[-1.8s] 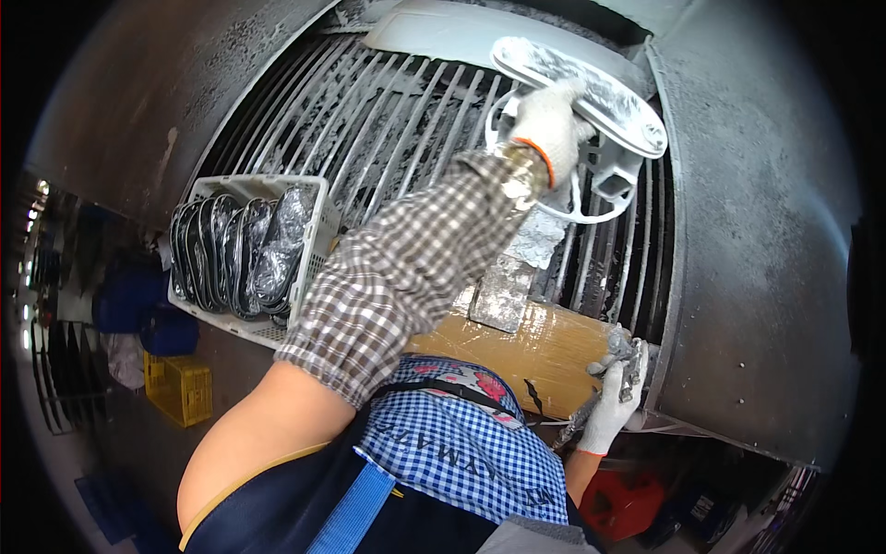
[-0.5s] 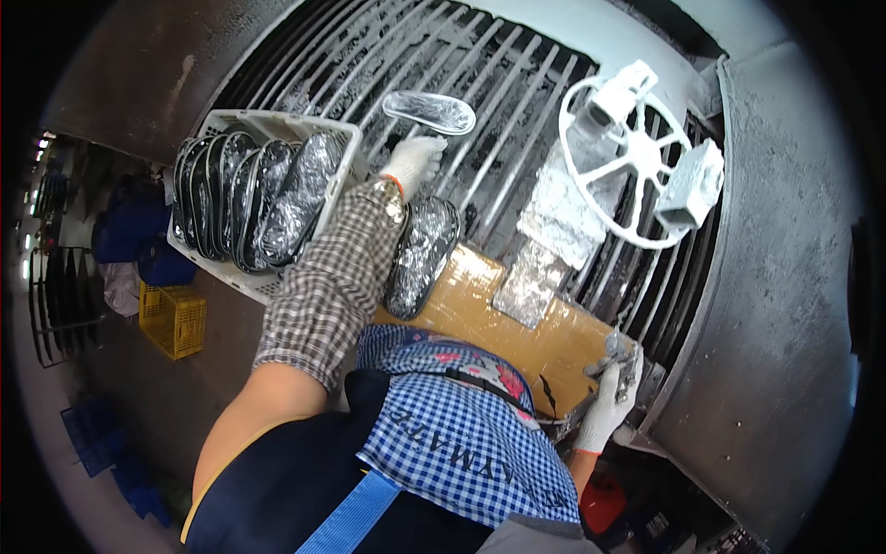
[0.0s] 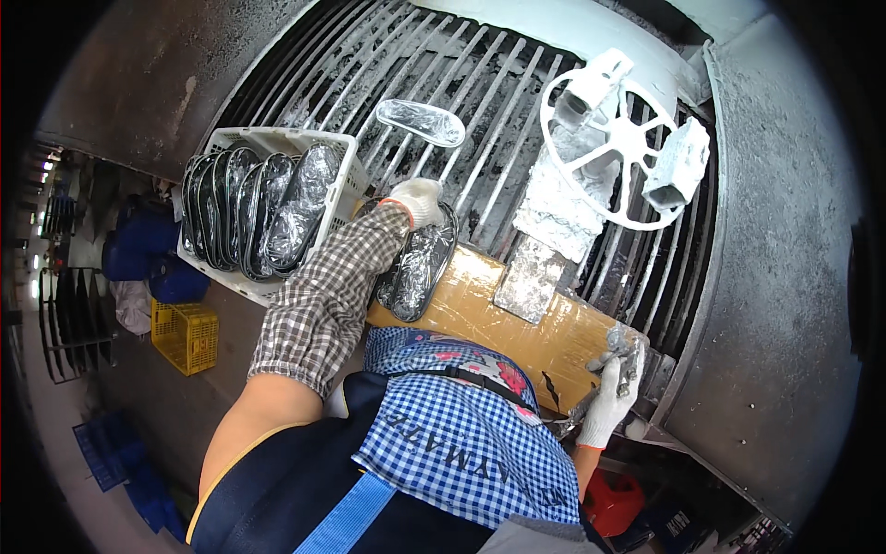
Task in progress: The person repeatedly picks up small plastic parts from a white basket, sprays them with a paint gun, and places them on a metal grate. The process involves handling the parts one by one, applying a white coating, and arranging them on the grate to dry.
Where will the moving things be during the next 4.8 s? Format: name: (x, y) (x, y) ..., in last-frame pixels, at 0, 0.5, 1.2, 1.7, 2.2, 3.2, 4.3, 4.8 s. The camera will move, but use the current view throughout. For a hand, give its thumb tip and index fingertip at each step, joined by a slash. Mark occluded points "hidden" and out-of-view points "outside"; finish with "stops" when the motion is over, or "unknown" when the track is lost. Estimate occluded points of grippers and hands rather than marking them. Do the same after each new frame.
plastic-wrapped shoe sole: (422, 263) (485, 264) (674, 92) (653, 106) (664, 112) (658, 108) stops
paint spray gun: (623, 357) (618, 363) (622, 368) (619, 365) (619, 367) (643, 356) (693, 242) (701, 255)
left hand: (438, 222)/(432, 198) (491, 234)/(491, 213) (601, 22)/(605, 12) (595, 46)/(580, 19) (668, 144)/(664, 112) (521, 116)/(512, 74) (582, 204)/(595, 196) (580, 207)/(593, 192)
right hand: (613, 359)/(632, 341) (611, 363)/(632, 346) (614, 368)/(637, 352) (610, 367)/(632, 351) (610, 366)/(634, 350) (637, 355)/(658, 334) (681, 248)/(706, 209) (689, 262)/(720, 227)

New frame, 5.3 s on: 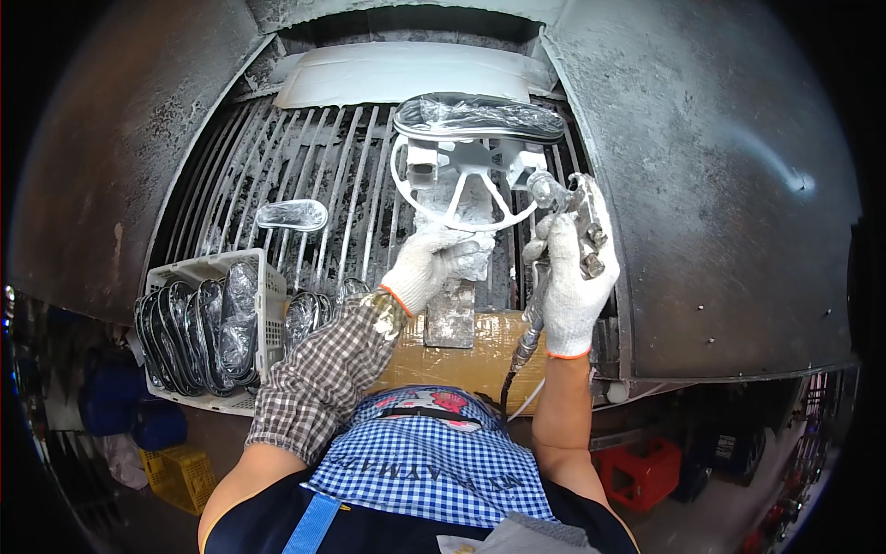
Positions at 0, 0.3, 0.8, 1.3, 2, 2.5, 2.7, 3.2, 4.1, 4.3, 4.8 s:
paint spray gun: (569, 216) (573, 222) (608, 223) (617, 232) (631, 259) (621, 262) (612, 257) (578, 225) (574, 211) (582, 206) (602, 208)
left hand: (452, 237)/(463, 217) (453, 232)/(463, 218) (443, 231)/(454, 218) (426, 223)/(442, 218) (389, 208)/(408, 198) (440, 236)/(457, 224) (429, 227)/(446, 214) (396, 215)/(418, 201) (378, 197)/(394, 190) (373, 195)/(389, 188) (360, 183)/(375, 172)
right hand: (557, 221)/(578, 187) (559, 228)/(579, 192) (599, 223)/(617, 194) (609, 235)/(623, 204) (637, 269)/(635, 237) (618, 272)/(624, 235) (613, 267)/(615, 227) (571, 238)/(577, 198) (565, 219)/(569, 183) (574, 210)/(579, 179) (601, 207)/(601, 181)

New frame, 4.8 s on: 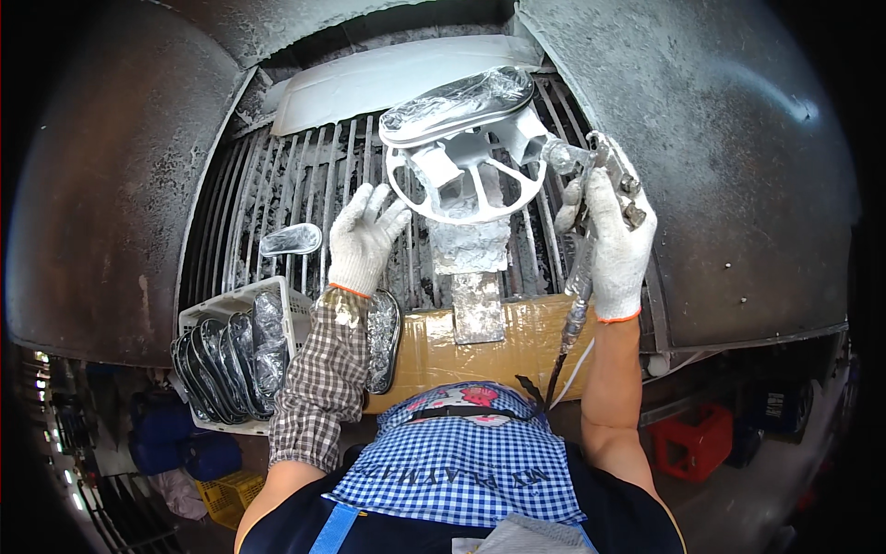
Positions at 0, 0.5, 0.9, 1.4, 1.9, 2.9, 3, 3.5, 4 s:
paint spray gun: (597, 175) (622, 180) (657, 195) (628, 203) (649, 211) (634, 226) (626, 227) (596, 208) (627, 211)
left hand: (357, 197)/(372, 182) (352, 177)/(362, 168) (374, 203)/(373, 210) (439, 226)/(453, 213) (414, 222)/(431, 212) (418, 234)/(431, 225) (434, 240)/(450, 229) (411, 233)/(432, 218) (368, 199)/(385, 192)
right hand: (593, 174)/(591, 146) (623, 180)/(619, 154) (652, 196)/(659, 168) (628, 210)/(628, 177) (649, 220)/(650, 184) (644, 236)/(636, 200) (635, 237)/(627, 199) (593, 222)/(592, 178) (626, 213)/(633, 177)

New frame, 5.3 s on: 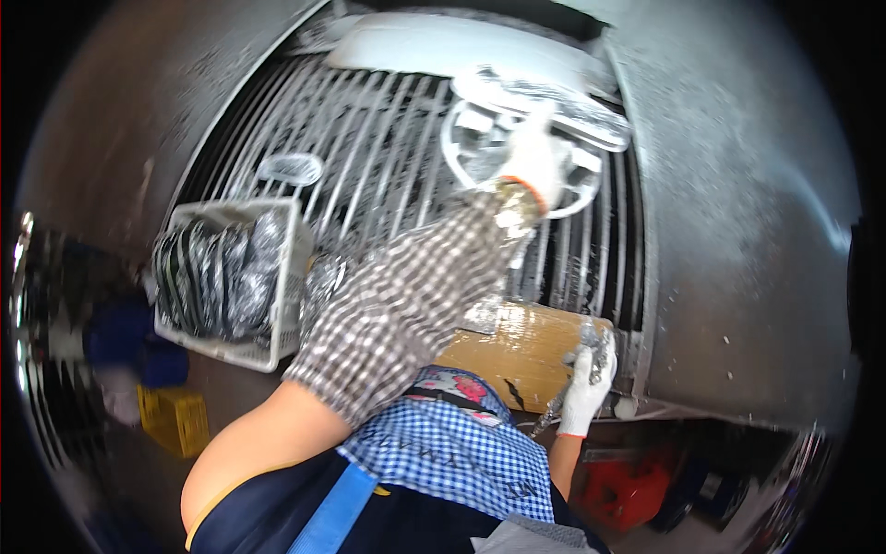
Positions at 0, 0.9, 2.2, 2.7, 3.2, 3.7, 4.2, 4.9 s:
plastic-wrapped shoe sole: (543, 107) (352, 167) (358, 185) stops
plastic-wrapped shoe sole: (380, 296) (380, 296) (378, 305) (513, 267) (551, 85) (544, 96) (540, 101) (550, 105)
paint spray gun: (592, 353) (578, 339) (572, 342) (586, 349) stops
left hand: (561, 130)/(558, 130) (359, 168)/(357, 158) (394, 271)/(389, 252) (491, 224)/(502, 200) (488, 35)/(493, 26) (491, 57)/(485, 49) (487, 68)/(475, 56) (555, 130)/(545, 103)
right hand: (586, 350)/(609, 334) (571, 338)/(586, 320) (565, 342)/(584, 324) (577, 346)/(596, 333) (581, 348)/(600, 335) stops

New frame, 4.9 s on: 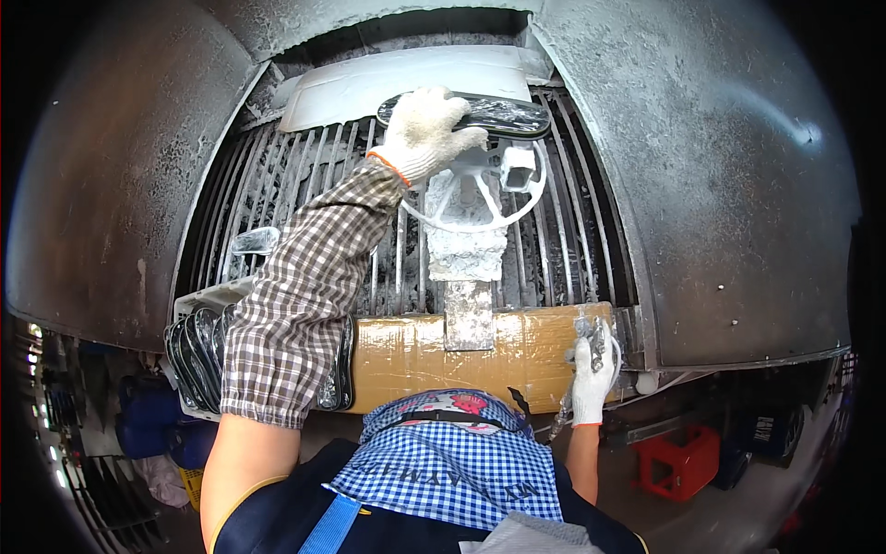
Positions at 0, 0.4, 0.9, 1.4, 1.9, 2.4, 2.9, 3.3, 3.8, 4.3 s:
paint spray gun: (590, 342) (586, 337) (585, 321) (518, 234) (533, 197) (570, 188) (564, 186) (601, 185) (597, 187) (640, 192)
left hand: (482, 137)/(466, 114) (441, 133)/(463, 116) (389, 174)/(375, 137) (455, 236)/(462, 214) (457, 231)/(466, 222) (456, 232)/(463, 222) (453, 232)/(464, 221) (450, 234)/(461, 223) (441, 233)/(455, 219) (414, 226)/(432, 215)
right hand: (581, 342)/(598, 322) (578, 341)/(595, 321) (583, 324)/(591, 299) (530, 263)/(529, 190) (536, 204)/(533, 163) (569, 192)/(573, 156) (568, 194)/(568, 158) (606, 182)/(610, 152) (601, 186)/(602, 154) (643, 187)/(649, 160)

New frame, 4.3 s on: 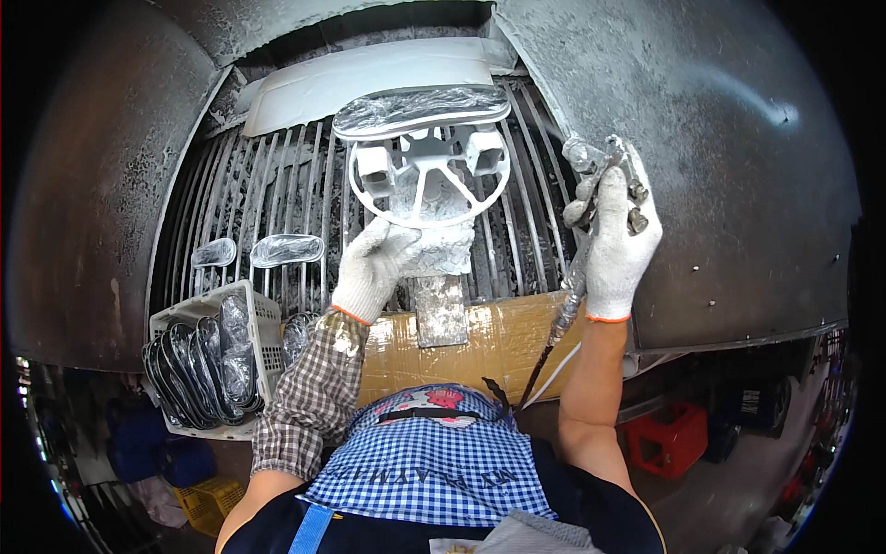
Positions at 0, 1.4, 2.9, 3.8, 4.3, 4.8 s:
paint spray gun: (605, 177) (575, 223) (537, 199) (580, 196) (576, 211) (596, 225)
left hand: (376, 225)/(394, 213) (366, 227)/(387, 208) (385, 235)/(396, 225) (375, 232)/(394, 215) (354, 223)/(371, 207) (358, 220)/(370, 211)
right hand: (608, 173)/(614, 145) (587, 231)/(581, 189) (544, 203)/(548, 164) (588, 196)/(591, 164) (582, 212)/(583, 176) (605, 230)/(605, 190)

